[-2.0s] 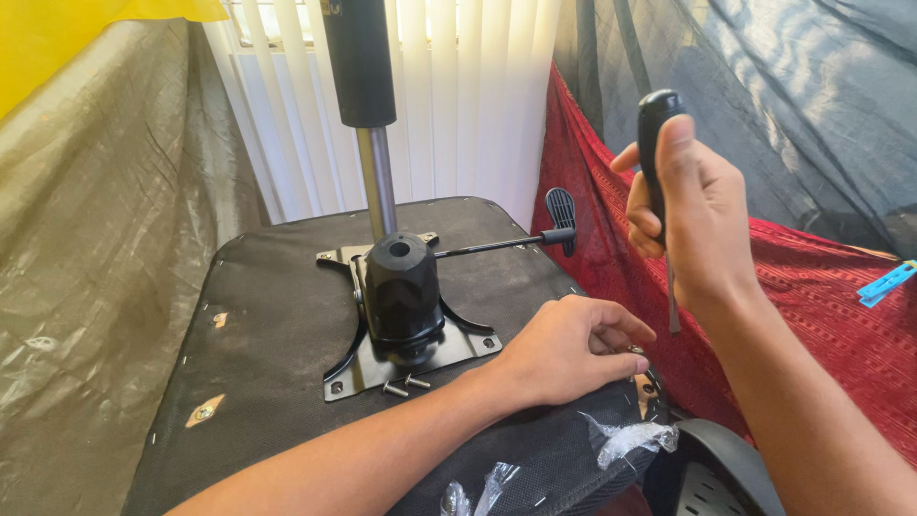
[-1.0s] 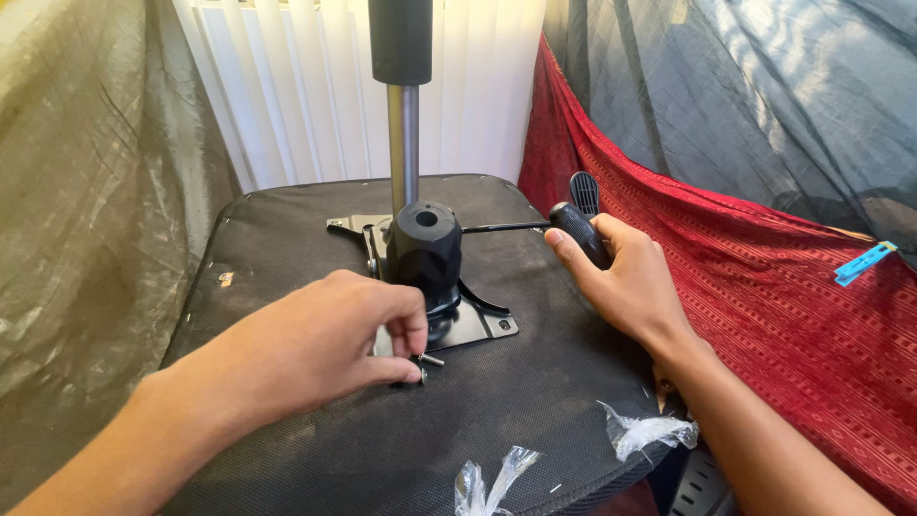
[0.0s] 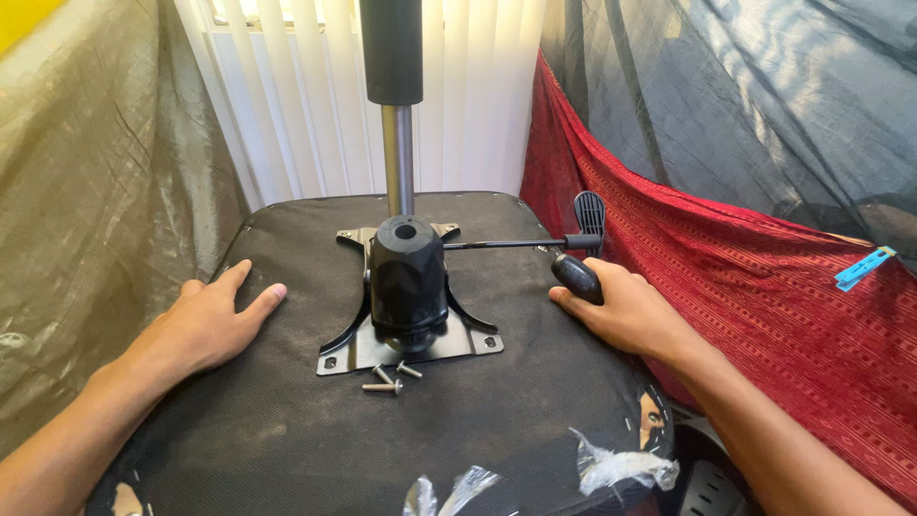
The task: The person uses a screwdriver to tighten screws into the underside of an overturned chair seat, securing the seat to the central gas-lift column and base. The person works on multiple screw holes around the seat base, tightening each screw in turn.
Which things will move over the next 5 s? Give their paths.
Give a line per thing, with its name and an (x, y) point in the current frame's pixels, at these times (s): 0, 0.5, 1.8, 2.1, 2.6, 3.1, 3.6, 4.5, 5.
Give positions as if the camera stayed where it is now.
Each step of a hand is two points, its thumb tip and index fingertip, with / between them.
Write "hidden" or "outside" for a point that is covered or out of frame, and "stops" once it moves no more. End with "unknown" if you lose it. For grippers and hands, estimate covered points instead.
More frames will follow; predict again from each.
black-handled screwdriver: (580, 282) (547, 318) (598, 229) (577, 237) (573, 233) (575, 233) (582, 239) (578, 240) (575, 242)
black chair seat with gas-lift column: (405, 327) (369, 326) (389, 350) stops
silver screw: (590, 343) (590, 343) (590, 343) (590, 343) (590, 343) (614, 369) (605, 366) stops
left hand: (279, 289)/(242, 263) (259, 275)/(246, 249) (370, 392)/(307, 395) (544, 351)/(523, 337) (569, 333)/(563, 334) stops
right hand: (553, 294)/(575, 290) (524, 329)/(566, 323) (547, 208)/(578, 242) (578, 159)/(547, 198) (536, 190)/(551, 192) (552, 191)/(553, 202) (616, 193)/(555, 220) (585, 201)/(553, 221) (599, 201)/(547, 228)

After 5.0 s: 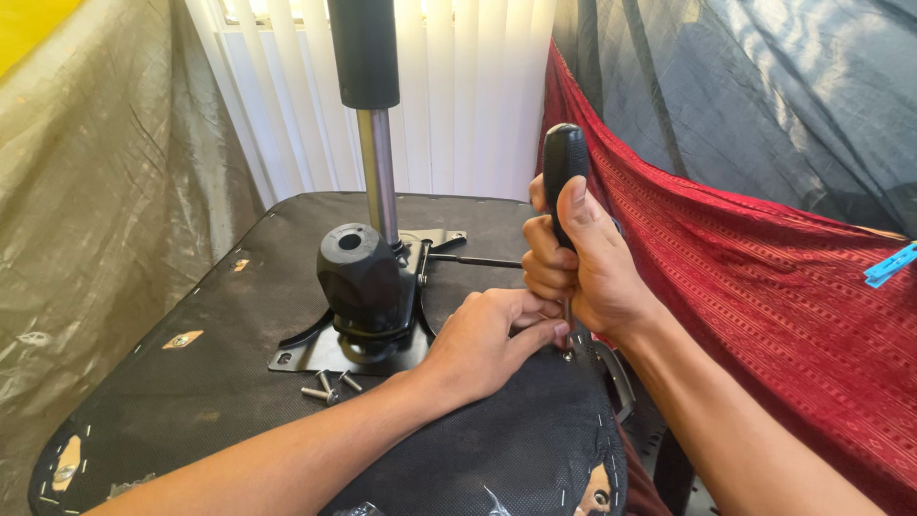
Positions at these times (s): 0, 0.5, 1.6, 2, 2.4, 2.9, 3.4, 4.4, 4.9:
right hand: (586, 181)/(539, 212) (631, 159)/(588, 242) (628, 119)/(554, 179) (633, 126)/(554, 174) (642, 128)/(556, 167) (650, 139)/(566, 166) (670, 131)/(552, 170) (619, 129)/(520, 184) (605, 141)/(540, 187)

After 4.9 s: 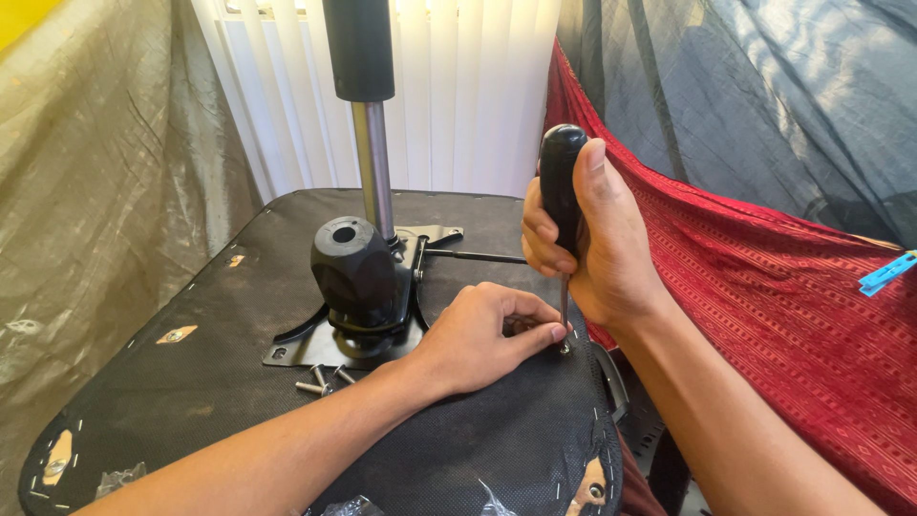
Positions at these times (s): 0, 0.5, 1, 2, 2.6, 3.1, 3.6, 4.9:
left hand: (556, 333)/(560, 326) (524, 315)/(543, 309) (524, 315)/(540, 315) (524, 319)/(541, 318) (526, 321)/(542, 321) (526, 320)/(542, 323) (526, 323)/(544, 324) (556, 344)/(556, 342)
right hand: (609, 140)/(543, 186) (648, 130)/(558, 158) (613, 146)/(542, 206) (627, 137)/(544, 222) (634, 144)/(547, 185) (637, 147)/(546, 189) (640, 142)/(549, 199) (585, 162)/(534, 191)

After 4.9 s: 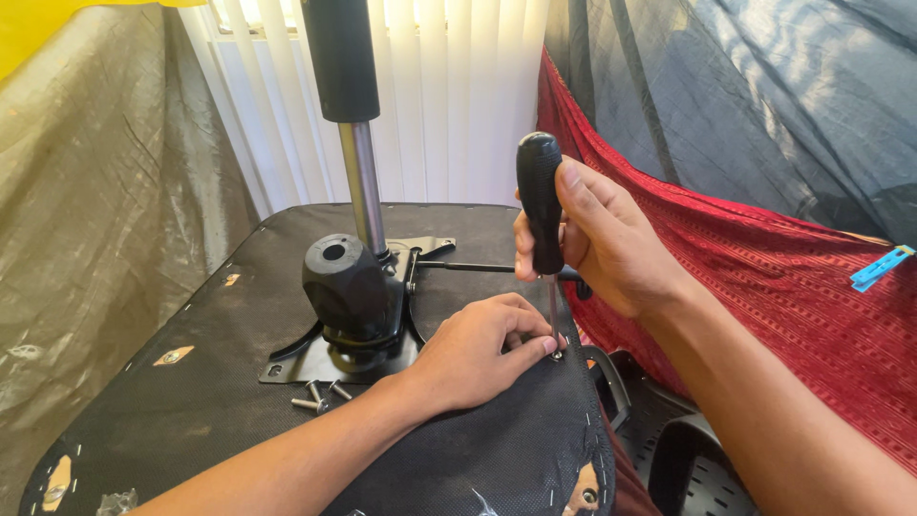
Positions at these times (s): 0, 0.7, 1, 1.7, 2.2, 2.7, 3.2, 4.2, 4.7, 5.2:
black-handled screwdriver: (546, 238) (540, 239) (544, 244) (560, 228) (561, 234) (565, 234) (561, 231) stops
left hand: (552, 347)/(552, 345) (549, 349)/(550, 345) (545, 353)/(543, 347) (538, 343)/(547, 335) (550, 344)/(549, 340) (548, 343)/(547, 339) (547, 345)/(545, 338) (532, 346)/(543, 345) stops
right hand: (574, 168)/(525, 198) (566, 165)/(526, 169) (551, 167)/(531, 173) (604, 136)/(539, 161) (573, 147)/(558, 167) (620, 139)/(538, 169) (611, 129)/(529, 178) (622, 131)/(501, 204) (630, 144)/(520, 197) (630, 149)/(532, 203)

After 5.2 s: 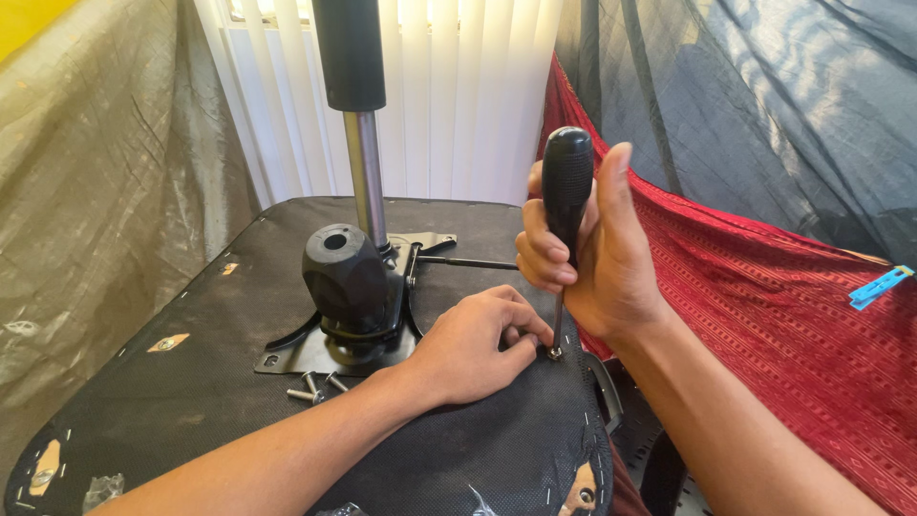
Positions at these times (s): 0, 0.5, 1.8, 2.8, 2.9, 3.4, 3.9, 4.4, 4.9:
right hand: (638, 150)/(538, 201) (639, 151)/(548, 202) (611, 152)/(523, 210) (619, 145)/(529, 203) (634, 152)/(529, 192) (645, 155)/(545, 188) (634, 157)/(551, 186) (618, 158)/(544, 199) (640, 160)/(546, 193)

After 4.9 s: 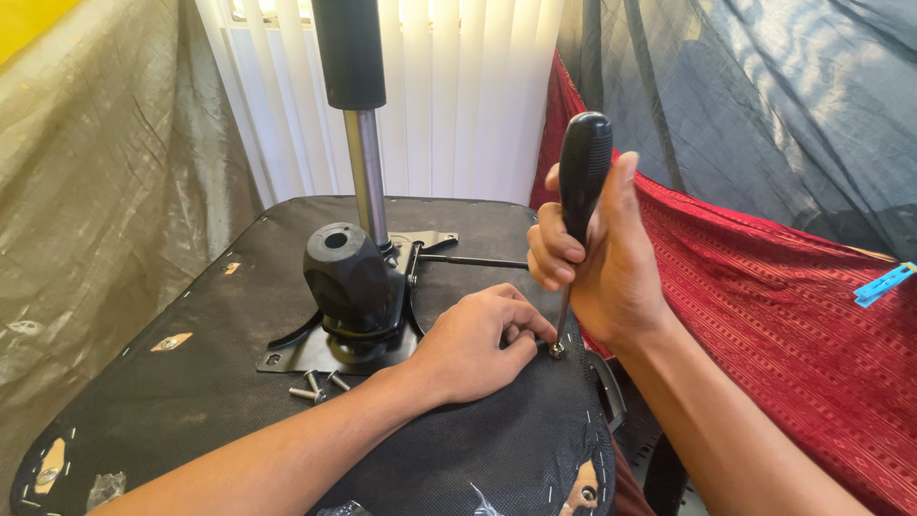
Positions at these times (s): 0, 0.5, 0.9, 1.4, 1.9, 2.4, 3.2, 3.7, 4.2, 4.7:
left hand: (530, 343)/(550, 341) (527, 340)/(547, 335) (532, 345)/(550, 341) (550, 358)/(554, 348) (552, 361)/(551, 345) (552, 358)/(550, 344) (526, 345)/(549, 333) (549, 351)/(553, 337) stops
right hand: (645, 158)/(551, 192) (646, 158)/(548, 177) (636, 156)/(544, 199) (626, 175)/(559, 208) (647, 166)/(564, 212) (656, 158)/(574, 193) (644, 153)/(547, 184) (656, 155)/(569, 171) (634, 153)/(554, 175) (620, 153)/(542, 177)

